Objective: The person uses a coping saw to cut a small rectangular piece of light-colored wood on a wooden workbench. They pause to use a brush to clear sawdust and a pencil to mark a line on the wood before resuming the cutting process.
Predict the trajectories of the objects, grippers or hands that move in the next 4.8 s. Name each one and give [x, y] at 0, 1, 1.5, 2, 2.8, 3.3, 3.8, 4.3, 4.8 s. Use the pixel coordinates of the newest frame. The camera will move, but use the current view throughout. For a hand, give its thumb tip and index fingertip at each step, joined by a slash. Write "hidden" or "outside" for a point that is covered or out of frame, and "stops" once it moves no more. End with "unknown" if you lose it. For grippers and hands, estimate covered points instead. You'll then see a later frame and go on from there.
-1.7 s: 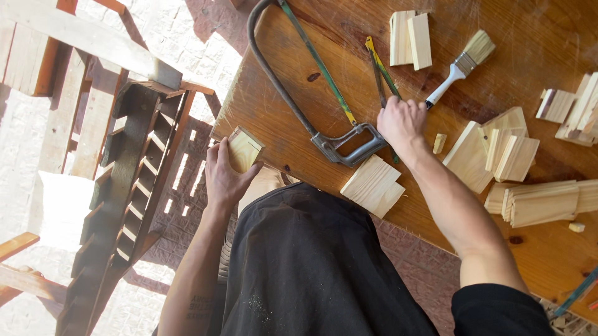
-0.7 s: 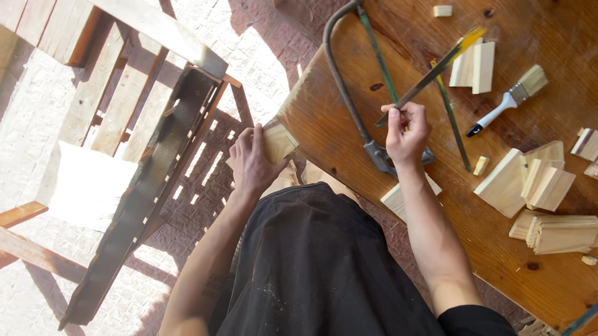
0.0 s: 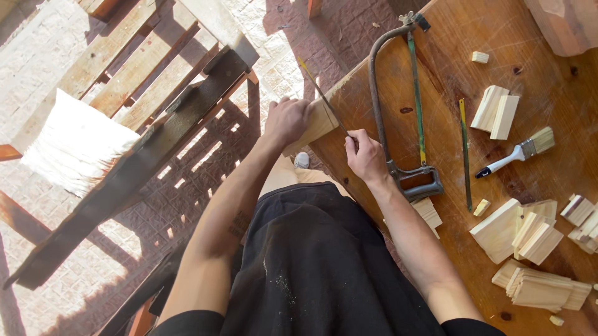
small light wooden block with a saw slot: [310, 126] [311, 118] [311, 111] [301, 108] stops
loose hacksaw blade with yellow and green ends: [328, 105] [332, 122] [350, 141] [331, 124] [320, 110] [325, 116] [309, 95] [306, 92] [325, 118]
left hand: [314, 107]/[309, 113] [323, 136]/[305, 98] [325, 122]/[303, 96] [316, 123]/[293, 95] stops
right hand: [349, 139]/[349, 136] [351, 149]/[349, 164] [364, 158]/[363, 173] [350, 145]/[350, 161] [352, 149]/[337, 130] [358, 155]/[338, 133] [340, 128]/[323, 111] [336, 127]/[320, 109] [355, 158]/[339, 139]

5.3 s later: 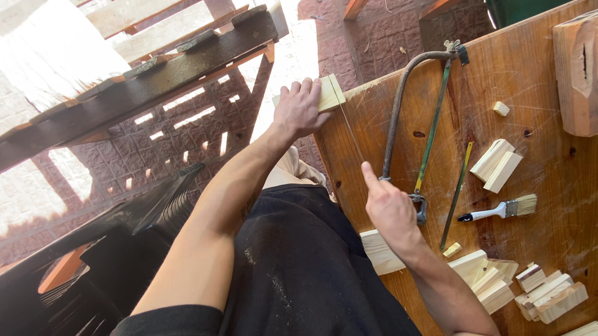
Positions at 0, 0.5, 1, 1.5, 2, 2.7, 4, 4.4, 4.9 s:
loose hacksaw blade with yellow and green ends: [351, 133] [335, 95] [344, 140] [349, 140] [349, 123] [358, 118] [369, 118] [352, 140] [351, 138]
left hand: [331, 113]/[317, 82] [330, 118]/[319, 85] [329, 119]/[318, 85] [333, 117]/[318, 86] [332, 108]/[315, 69] [336, 108]/[317, 77] stops
right hand: [375, 190]/[363, 166] [349, 139]/[340, 116] [360, 192]/[348, 171] [369, 190]/[358, 169] [376, 177]/[363, 149] [393, 154]/[371, 131] [407, 150]/[379, 129] [367, 183]/[359, 161] [365, 174]/[354, 173]

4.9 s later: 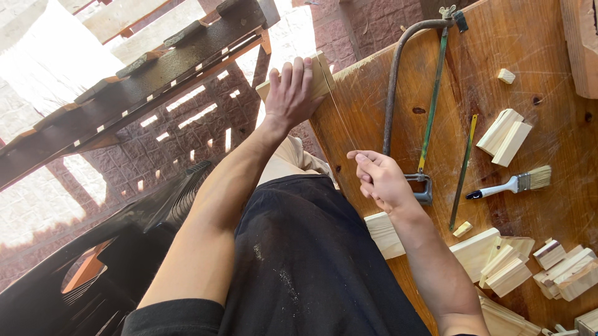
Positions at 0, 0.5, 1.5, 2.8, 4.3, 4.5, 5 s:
small light wooden block with a saw slot: [306, 80] [306, 81] [307, 76] [319, 89] stops
loose hacksaw blade with yellow and green ends: [341, 119] [332, 128] [342, 124] [345, 117] [352, 127] [329, 79] [345, 116]
left hand: [326, 95]/[307, 59] [325, 95]/[308, 61] [320, 97]/[307, 57] [328, 112]/[317, 75] stops
right hand: [358, 156]/[347, 156] [340, 157]/[335, 169] [352, 142]/[353, 167] [354, 141]/[358, 165] [366, 147]/[370, 170] [339, 100]/[344, 122] [359, 141]/[365, 164]

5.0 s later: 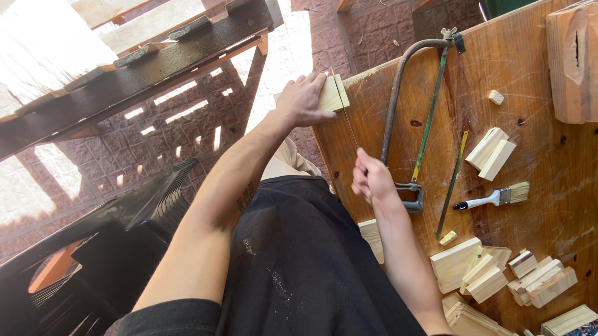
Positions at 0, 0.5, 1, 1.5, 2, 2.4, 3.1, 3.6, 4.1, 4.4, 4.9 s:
loose hacksaw blade with yellow and green ends: [349, 123] [356, 140] [342, 109] [337, 93] [348, 133] [347, 137] [349, 142] [336, 102] [352, 142] [335, 96] [356, 135]
right hand: [362, 149]/[366, 171] [368, 170]/[370, 191] [350, 135]/[352, 158] [343, 120]/[345, 146] [354, 156]/[355, 180] [352, 160]/[359, 189] [356, 164]/[360, 190] [341, 122]/[344, 143] [363, 169]/[365, 191] [340, 117]/[343, 137] [368, 159]/[369, 179]

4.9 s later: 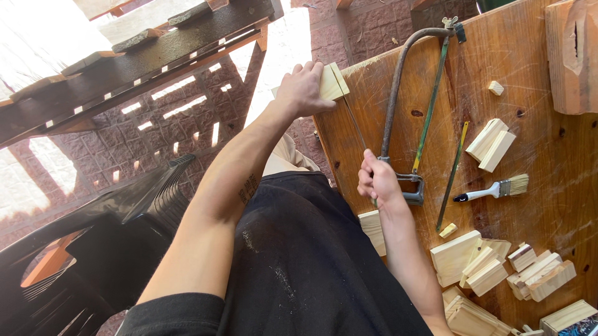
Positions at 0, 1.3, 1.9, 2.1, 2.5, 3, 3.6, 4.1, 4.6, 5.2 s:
loose hacksaw blade with yellow and green ends: [357, 126] [340, 82] [354, 107] [350, 106] [340, 97] [342, 105] [345, 101] [343, 85] [340, 72] [344, 79]
left hand: [336, 107]/[320, 74] [332, 107]/[315, 61] [332, 100]/[313, 59] [328, 97]/[308, 56] [324, 103]/[314, 58] stops
right hand: [369, 150]/[370, 170] [354, 121]/[345, 98] [380, 162]/[368, 137] [373, 156]/[359, 133] [365, 138]/[349, 117] [357, 154]/[348, 131] [358, 157]/[352, 134] [355, 140]/[346, 114] [348, 124]/[341, 102] [354, 130]/[344, 107]

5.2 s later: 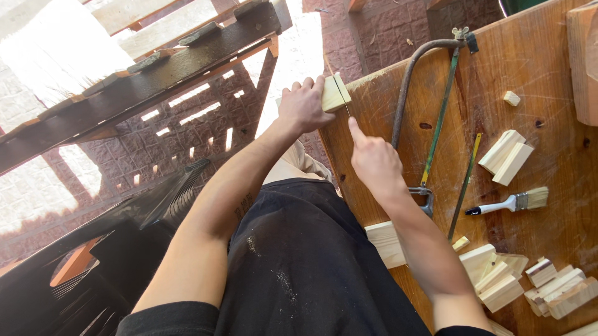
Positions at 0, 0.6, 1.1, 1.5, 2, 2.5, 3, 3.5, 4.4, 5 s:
loose hacksaw blade with yellow and green ends: [346, 103] [346, 101] [411, 165] [484, 140] [473, 144] stops
metal-framed hacksaw: [420, 127] [420, 127] [420, 127] [420, 127] [419, 130] [431, 124] [373, 96] [367, 85] [374, 104] [326, 24]
left hand: [335, 117]/[321, 78] [341, 123]/[329, 80] [340, 115]/[323, 73] [340, 127]/[338, 77] [344, 124]/[333, 78] [348, 113]/[324, 71] [346, 107]/[319, 67] [345, 108]/[322, 67] [345, 108]/[321, 67] [344, 97]/[322, 67]
right hand: [360, 146]/[350, 123] [361, 145]/[352, 123] [422, 217]/[416, 192] [454, 186]/[470, 166] [390, 219]/[399, 201] [391, 216]/[411, 211] [389, 171]/[395, 182] [382, 158]/[390, 173] [396, 203]/[412, 218] [340, 77]/[351, 112]

